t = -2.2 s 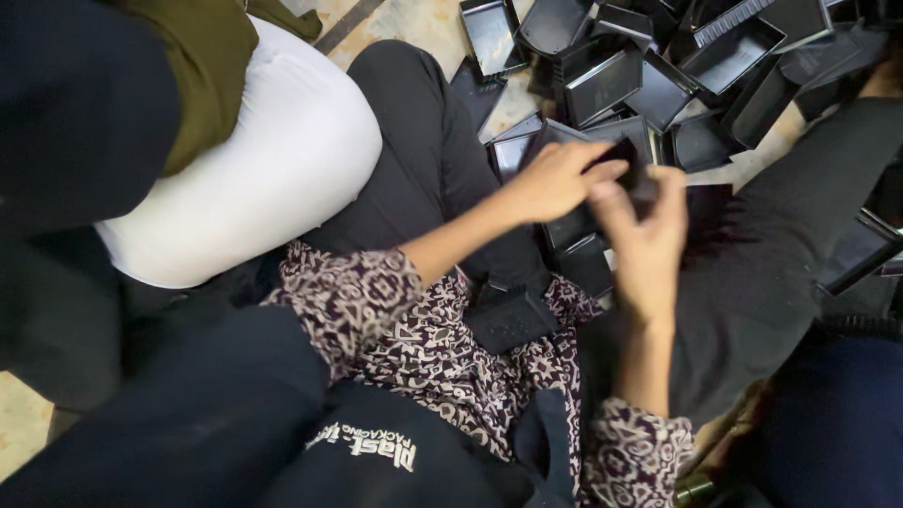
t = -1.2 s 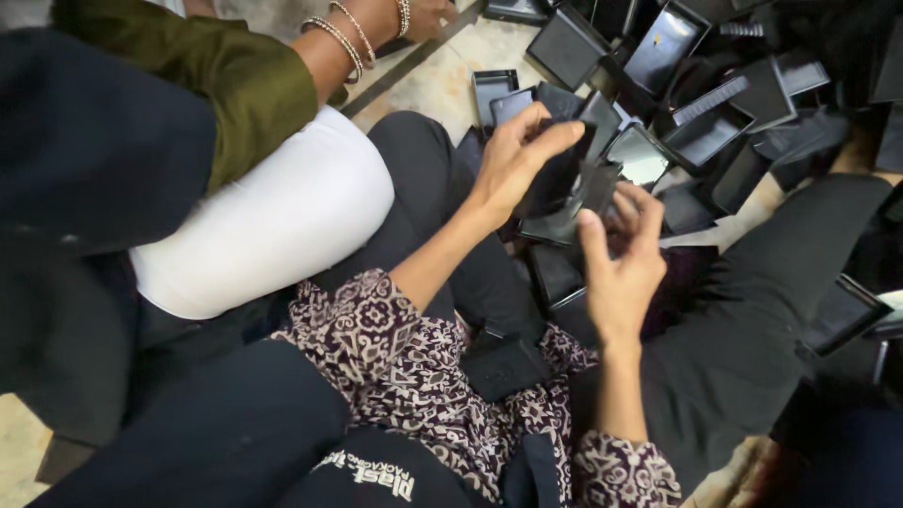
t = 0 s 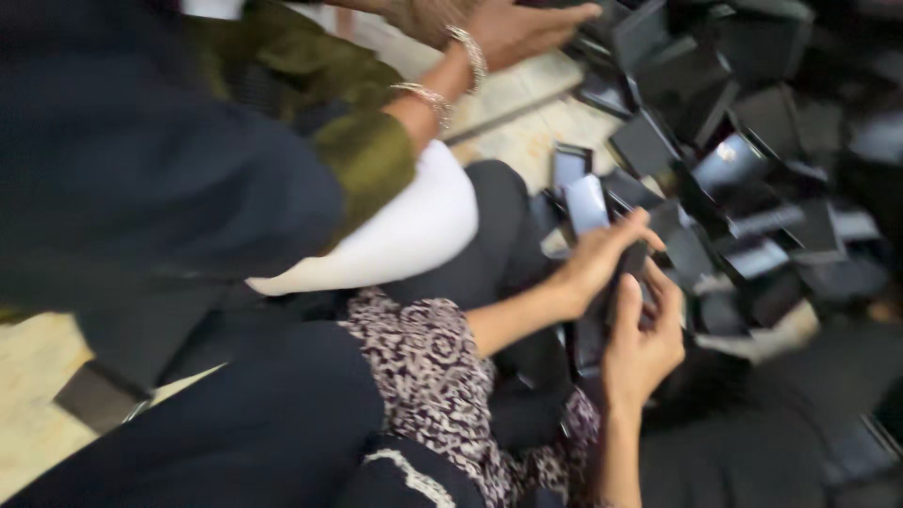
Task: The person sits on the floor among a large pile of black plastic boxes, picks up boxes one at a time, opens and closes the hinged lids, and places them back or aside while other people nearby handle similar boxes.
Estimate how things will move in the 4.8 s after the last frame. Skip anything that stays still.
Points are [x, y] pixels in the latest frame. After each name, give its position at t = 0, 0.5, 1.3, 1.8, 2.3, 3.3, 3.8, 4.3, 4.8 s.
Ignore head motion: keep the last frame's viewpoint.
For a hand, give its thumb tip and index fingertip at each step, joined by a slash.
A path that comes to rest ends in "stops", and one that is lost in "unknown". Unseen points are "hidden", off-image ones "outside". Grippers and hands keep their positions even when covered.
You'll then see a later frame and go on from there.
black plastic box: [628, 275] [611, 272] [649, 283] [653, 316] [529, 436] stops
black plastic box: hidden hidden hidden hidden hidden [753, 322] [701, 326] [687, 313] [696, 340]
left hand: [636, 216]/[655, 249] [644, 256]/[633, 256] [652, 251]/[654, 259] [639, 279]/[639, 276] [579, 213]/[596, 218] [644, 319]/[700, 281] [665, 258]/[673, 256] [639, 253]/[658, 258] [629, 258]/[632, 261]
right hand: [628, 279]/[646, 264] [608, 289]/[619, 276] [653, 307]/[678, 300] [678, 325]/[690, 317] [610, 350]/[647, 296] [769, 306]/[799, 297] [655, 319]/[688, 298] [622, 305]/[660, 280] [654, 333]/[675, 313]

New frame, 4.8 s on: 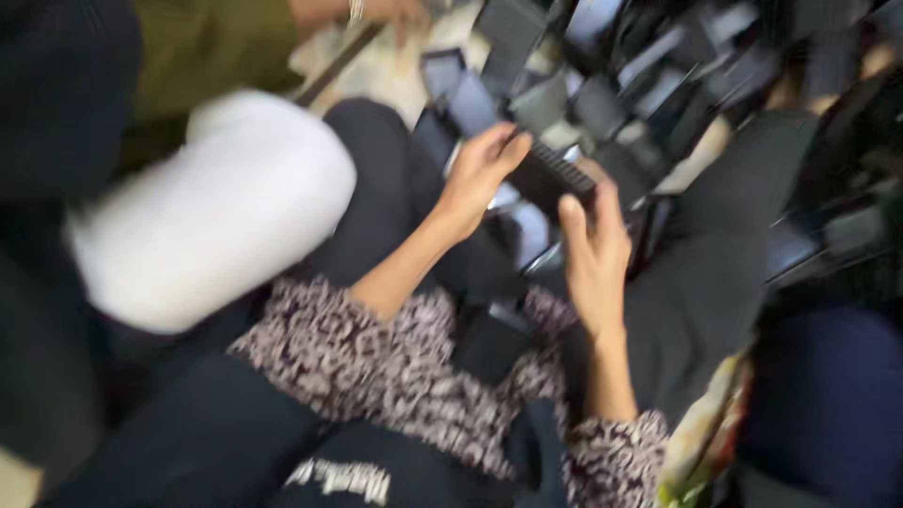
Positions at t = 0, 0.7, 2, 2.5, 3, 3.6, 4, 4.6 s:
black plastic box: [492, 343] [492, 343] [492, 343] [492, 343] [492, 343] [492, 343] [492, 343] [474, 359]
black plastic box: [547, 175] [514, 309] [475, 273] [475, 273] [475, 273] [475, 273] [492, 277] [489, 312]
black plastic box: hidden [557, 174] [496, 187] [490, 197] [497, 202] [563, 204] [543, 296] [472, 236]
left hand: [529, 135]/[536, 139] [521, 310]/[521, 289] [486, 110]/[511, 144] [465, 120]/[490, 158] [504, 136]/[506, 166] [538, 180]/[541, 169] [500, 250]/[489, 227] [464, 234]/[471, 184]
right hand: [571, 198]/[586, 171] [573, 200]/[554, 166] [494, 193]/[513, 158] [472, 243]/[502, 183] [487, 244]/[518, 179] [556, 219]/[576, 200] [558, 289]/[550, 284] [467, 386]/[477, 297]

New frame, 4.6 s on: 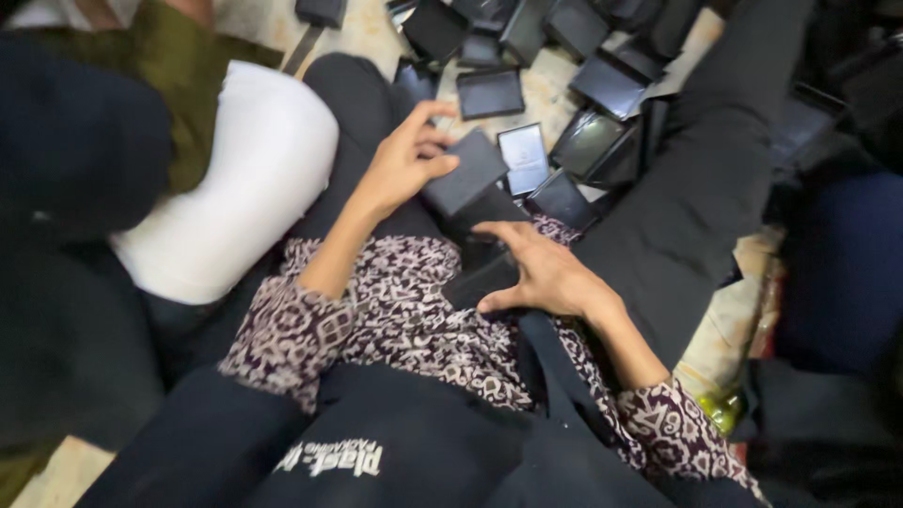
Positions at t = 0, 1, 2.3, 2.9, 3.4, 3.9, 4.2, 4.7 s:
black plastic box: [473, 209] [460, 217] [565, 341] hidden hidden hidden hidden hidden
black plastic box: [466, 172] [444, 146] [537, 220] hidden hidden hidden hidden hidden
left hand: [456, 171]/[454, 120] [418, 153]/[424, 93] [523, 214]/[551, 197] outside [618, 152]/[659, 141] [604, 37]/[658, 31] outside outside
right hand: [481, 310]/[478, 226] [474, 290]/[460, 247] outside outside [717, 123]/[702, 118] [584, 93]/[575, 94] [569, 96]/[562, 96] [582, 63]/[579, 63]

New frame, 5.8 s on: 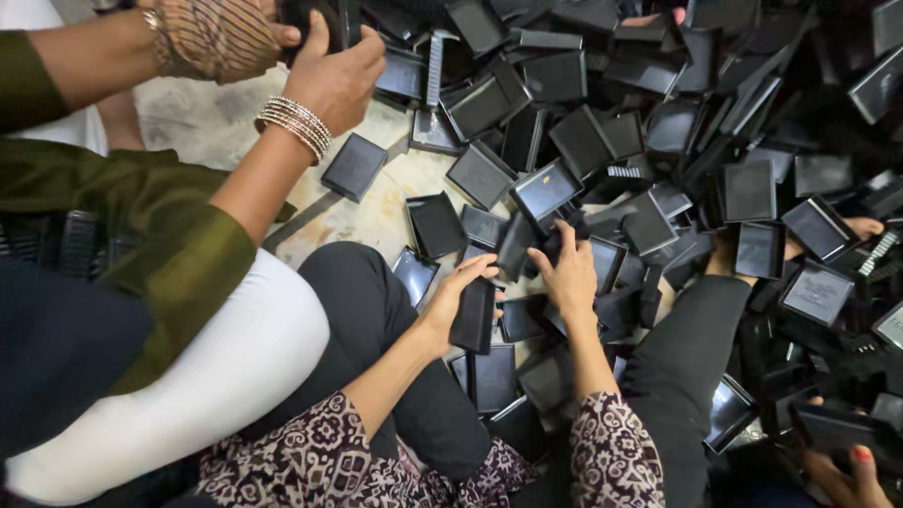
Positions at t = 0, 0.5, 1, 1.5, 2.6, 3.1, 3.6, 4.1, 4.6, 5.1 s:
black plastic box: [474, 315] [496, 312] [477, 312] [469, 305] [441, 489] stops
black plastic box: hidden hidden hidden hidden [492, 262] [555, 282] [500, 288] [500, 291] [502, 293] [470, 406]
left hand: [475, 261]/[490, 257] [493, 264]/[507, 271] [468, 248]/[497, 265] [459, 243]/[480, 259] [480, 369]/[484, 347] [501, 252]/[491, 195] [485, 231]/[512, 240] [491, 238]/[513, 250] [476, 239]/[494, 255] [482, 354]/[488, 347]
right hand: [533, 254]/[561, 224] [530, 318]/[536, 295] [489, 317]/[508, 279] [469, 326]/[492, 283] [479, 282]/[506, 262] [545, 282]/[569, 277] [501, 301]/[522, 273] [497, 301]/[516, 274] [500, 324]/[523, 290] [568, 320]/[552, 304]

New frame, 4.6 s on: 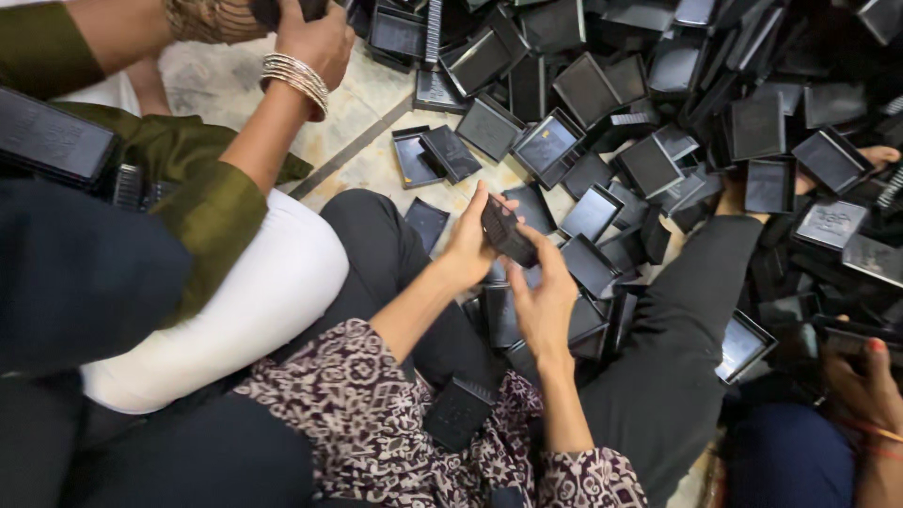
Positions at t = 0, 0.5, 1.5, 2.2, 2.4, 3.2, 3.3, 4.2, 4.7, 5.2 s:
black plastic box: [508, 231] [482, 339] [463, 415] stops
black plastic box: hidden hidden [634, 258] [555, 251] [556, 251] [490, 241] [488, 234] [483, 231] [483, 244] [521, 228]
left hand: [483, 188]/[501, 204] [492, 293]/[499, 289] [452, 168]/[448, 158] [495, 244]/[490, 225] [508, 267]/[509, 250] [489, 207]/[474, 195] [485, 193]/[475, 187] [474, 186]/[502, 195] [478, 201]/[493, 211] [492, 200]/[496, 194]
right hand: [508, 260]/[528, 227] [572, 253]/[557, 243] [645, 251]/[625, 236] [546, 253]/[555, 236] [545, 252]/[558, 234] [470, 265]/[505, 205] [470, 254]/[508, 202] [492, 239]/[508, 206] [466, 259]/[492, 218] [536, 243]/[549, 241]

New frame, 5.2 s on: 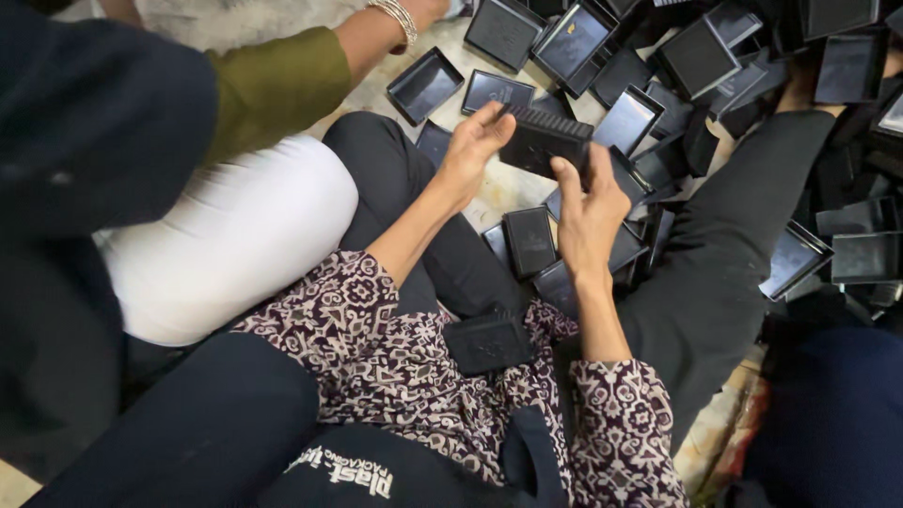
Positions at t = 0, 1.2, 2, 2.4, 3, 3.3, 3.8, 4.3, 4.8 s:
black plastic box: [545, 143] [486, 354] stops
black plastic box: hidden hidden [504, 232] [504, 233] [466, 168] [489, 204] [482, 194] [524, 192] [471, 267]
black plastic box lid: hidden hidden hidden [517, 191] [551, 183] [509, 179] hidden hidden hidden
left hand: [510, 115]/[515, 108] [522, 185]/[531, 185] [512, 180]/[522, 194] [528, 199]/[534, 165] [466, 146]/[469, 123] [477, 157]/[498, 154] [463, 156]/[490, 157] [499, 173]/[495, 167] [454, 237]/[449, 223]
right hand: [562, 159]/[576, 157] [585, 211]/[598, 177] [606, 194]/[606, 180] [530, 166]/[536, 148] [550, 187]/[549, 181] [507, 194]/[527, 154] [467, 211]/[498, 163] [551, 201]/[550, 198] [496, 340]/[518, 276]

